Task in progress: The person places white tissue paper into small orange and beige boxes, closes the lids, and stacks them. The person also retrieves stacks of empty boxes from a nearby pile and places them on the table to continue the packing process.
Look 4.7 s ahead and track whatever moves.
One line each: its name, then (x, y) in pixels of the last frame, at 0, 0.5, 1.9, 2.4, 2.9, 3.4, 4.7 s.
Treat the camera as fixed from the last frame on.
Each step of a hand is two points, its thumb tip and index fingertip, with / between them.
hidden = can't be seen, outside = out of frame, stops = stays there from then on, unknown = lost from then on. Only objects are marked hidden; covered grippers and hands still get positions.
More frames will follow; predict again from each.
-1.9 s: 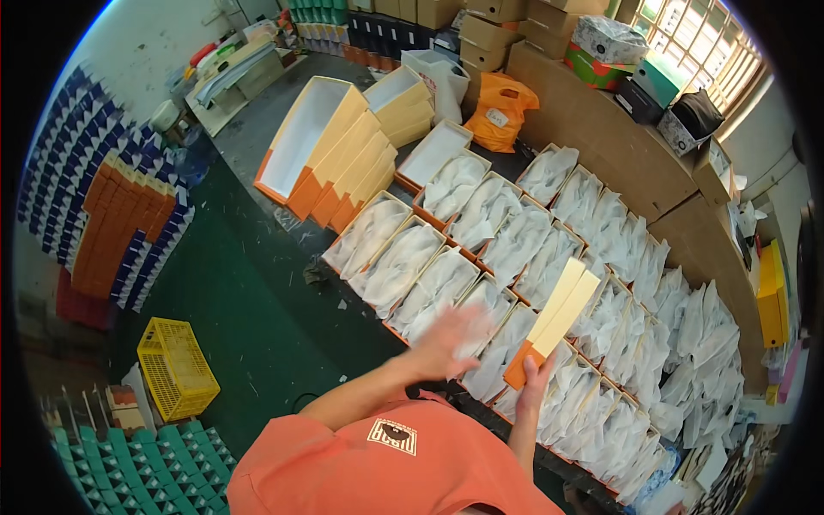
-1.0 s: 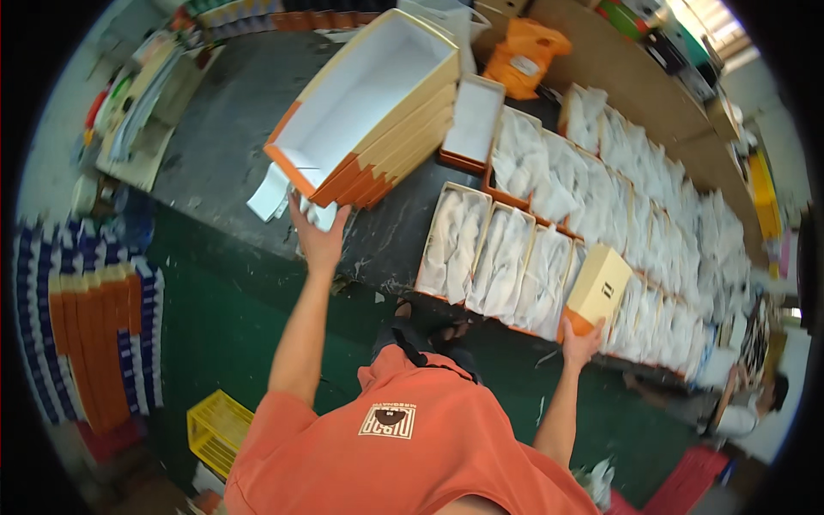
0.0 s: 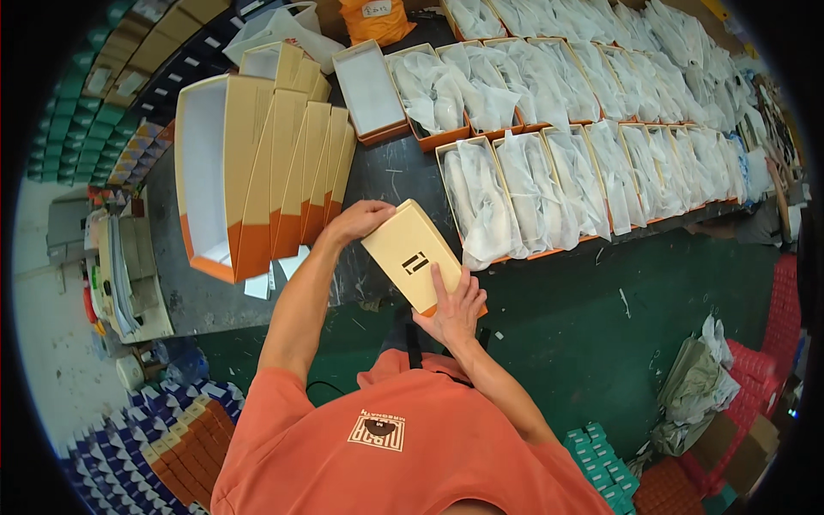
orange and beige shoebox with tissue: (420, 261) (374, 246) stops
orange and beige shoebox with tissue: (476, 200) (468, 190) (434, 228) stops
orange and beige shoebox with tissue: (532, 191) (532, 191) (532, 191) (507, 187) (511, 222) (467, 200) (514, 218)
orange and beige shoebox with tissue: (578, 183) (578, 183) (578, 183) (578, 183) (578, 183) (562, 189) (570, 198)
orange and beige box lid: (420, 259) (372, 243) stops
orange and beige box lid: (422, 264) (527, 247) (432, 225) stops
orange and beige box lid: hidden hidden (514, 166) (530, 253) (509, 220) (462, 198) (513, 215)
orange and beige box lid: hidden hidden (587, 151) (573, 263) (554, 205) (629, 220) (574, 195)
left hand: (394, 210)/(395, 214) (466, 227)/(445, 201) (506, 267)/(522, 253) (488, 217)/(478, 213) (488, 164)/(480, 173) (532, 213)/(520, 198) (509, 228)/(480, 217)
right hand: (419, 313)/(436, 265) (477, 287)/(539, 256) (564, 249)/(514, 218) (520, 320)/(564, 287) (503, 268)/(529, 217) (562, 276)/(608, 246) (569, 205)/(562, 190)

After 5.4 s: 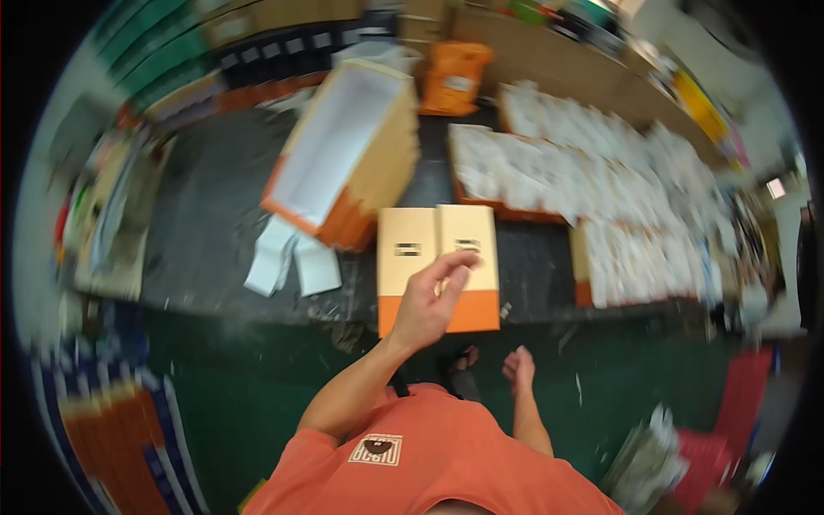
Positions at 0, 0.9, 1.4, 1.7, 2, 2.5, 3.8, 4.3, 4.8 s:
long stack of nested orange and beige lids: hidden hidden outside outside outside outside hidden (112, 500) (105, 485)
right hand: (516, 349)/(512, 349) (243, 420)/(242, 414) (223, 441)/(225, 434) (198, 448)/(200, 441) (194, 446)/(197, 440) outside unknown

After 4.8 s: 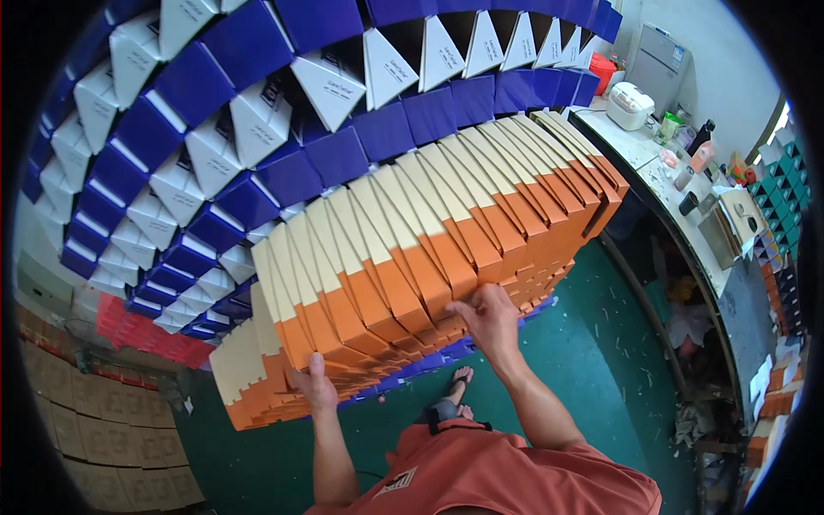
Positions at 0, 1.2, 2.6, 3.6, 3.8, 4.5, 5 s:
long stack of nested orange and beige lids: (380, 264) (623, 335) hidden hidden hidden hidden hidden
left hand: (309, 358)/(287, 342) (496, 368)/(481, 336) unknown
right hand: (446, 315)/(475, 309) (728, 411)/(721, 380) unknown

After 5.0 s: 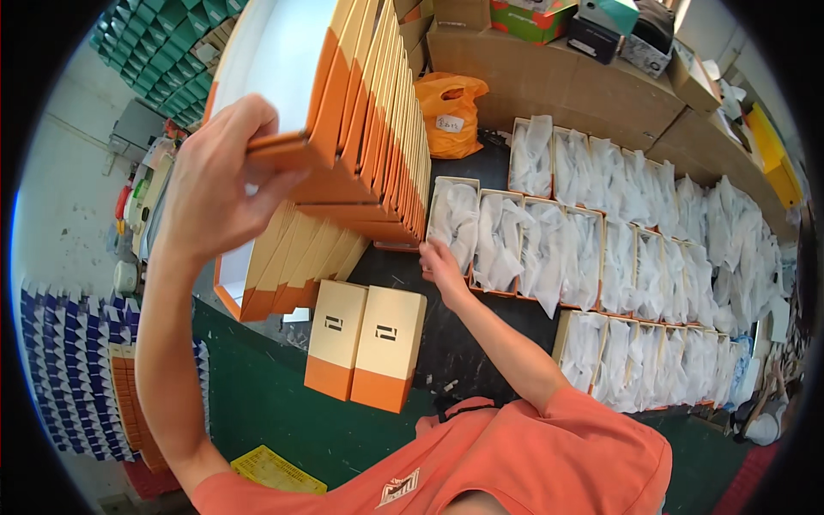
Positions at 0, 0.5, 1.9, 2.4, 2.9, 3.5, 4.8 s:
long stack of nested orange and beige lids: (348, 122) (365, 146) stops
orange and beige shoebox with tissue: (542, 251) (542, 251) (534, 367) (511, 391) (475, 366) stops
orange and beige shoebox with tissue: (581, 351) (581, 351) (581, 351) (581, 351) (566, 357) (565, 386) (513, 369)
orange and beige box lid: hidden hidden (512, 417) (509, 389) (473, 365) stops
orange and beige box lid: hidden hidden (508, 432) (509, 395) (600, 432) (547, 434) (515, 368)
right hand: (423, 244)/(426, 238) (536, 362)/(524, 347) (479, 461)/(526, 449) (481, 424)/(517, 395) (560, 438)/(601, 436) (522, 460)/(560, 444) (559, 379)/(542, 355)

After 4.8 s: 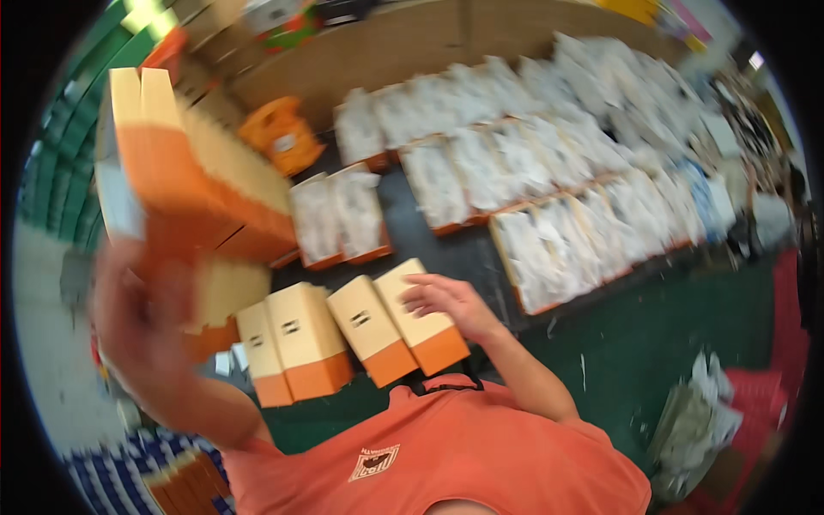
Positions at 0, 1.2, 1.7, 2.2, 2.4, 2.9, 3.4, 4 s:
orange and beige shoebox with tissue: (422, 318) (422, 318) (422, 318) (422, 318) (422, 318) (422, 318) (420, 316) (390, 334)
orange and beige shoebox with tissue: (530, 260) (513, 278) (516, 303) (470, 285) (470, 285) (470, 285) (470, 285) (448, 305)
orange and beige shoebox with tissue: (569, 246) (569, 246) (569, 246) (555, 232) (548, 257) (562, 278) (533, 264) (496, 284)
orange and beige box lid: (421, 315) (421, 315) (421, 315) (421, 315) (421, 315) (421, 315) (417, 314) (386, 333)
orange and beige box lid: (129, 161) (528, 316) (517, 300) (470, 282) (470, 282) (470, 282) (470, 282) (450, 301)
orange and beige box lid: (165, 157) (533, 333) (515, 315) (581, 295) (582, 300) (554, 284) (530, 265) (500, 278)
left hand: (166, 263)/(163, 231) (491, 252)/(487, 251) (501, 265)/(492, 271) (540, 254)/(523, 238) (543, 290)/(529, 269) (533, 234)/(526, 240) (432, 315)/(409, 303) (386, 349)/(365, 338)
right hand: (427, 290)/(407, 278) (522, 382)/(555, 340) (507, 354)/(531, 316) (553, 345)/(597, 300) (564, 340)/(599, 304) (539, 310)/(557, 267) (522, 280)/(533, 242) (511, 288)/(506, 270)

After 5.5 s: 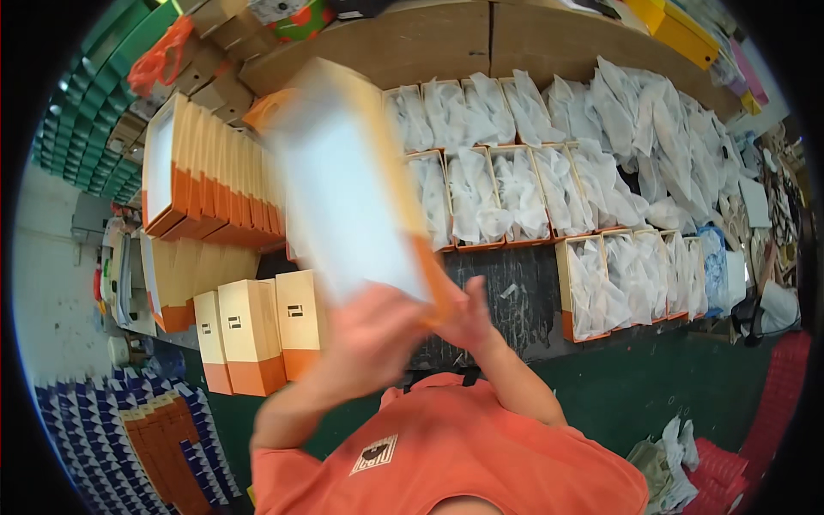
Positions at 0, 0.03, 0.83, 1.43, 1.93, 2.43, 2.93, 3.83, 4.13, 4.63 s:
orange and beige shoebox with tissue: (430, 200) (430, 203) (431, 277) (418, 309) stops
orange and beige shoebox with tissue: (475, 197) (475, 197) (475, 197) (475, 197) (476, 262) (488, 294) (440, 302) (456, 295) stops
orange and beige box lid: (350, 200) (402, 222) (450, 325) (375, 310) stops
orange and beige box lid: (390, 180) (437, 212) (459, 345) (435, 304) (498, 320) (487, 302) (444, 300) (455, 292) stops
orange and beige shoebox with tissue: (520, 194) (520, 194) (520, 194) (520, 194) (520, 194) (520, 194) (520, 194) (496, 193) (500, 247) (518, 299)
pair of orange and beige box lids: hidden hidden hidden hidden hidden hidden (147, 164) (588, 300) (537, 308) (522, 297)
left hand: (386, 315)/(390, 288) (423, 329)/(428, 302) (401, 251)/(391, 239) (441, 230)/(428, 212) (458, 267)/(450, 251) (474, 243)/(468, 247) (170, 183)/(153, 190) (493, 221)/(478, 211) (496, 288)/(488, 282) (500, 252)/(494, 254)
right hand: (473, 275)/(417, 271) (488, 276)/(435, 270) (451, 377)/(473, 346) (431, 341)/(457, 298) (480, 351)/(514, 312) (471, 323)/(491, 283) (427, 330)/(453, 284) (589, 349)/(589, 318) (523, 365)/(561, 334) (508, 336)/(536, 297)

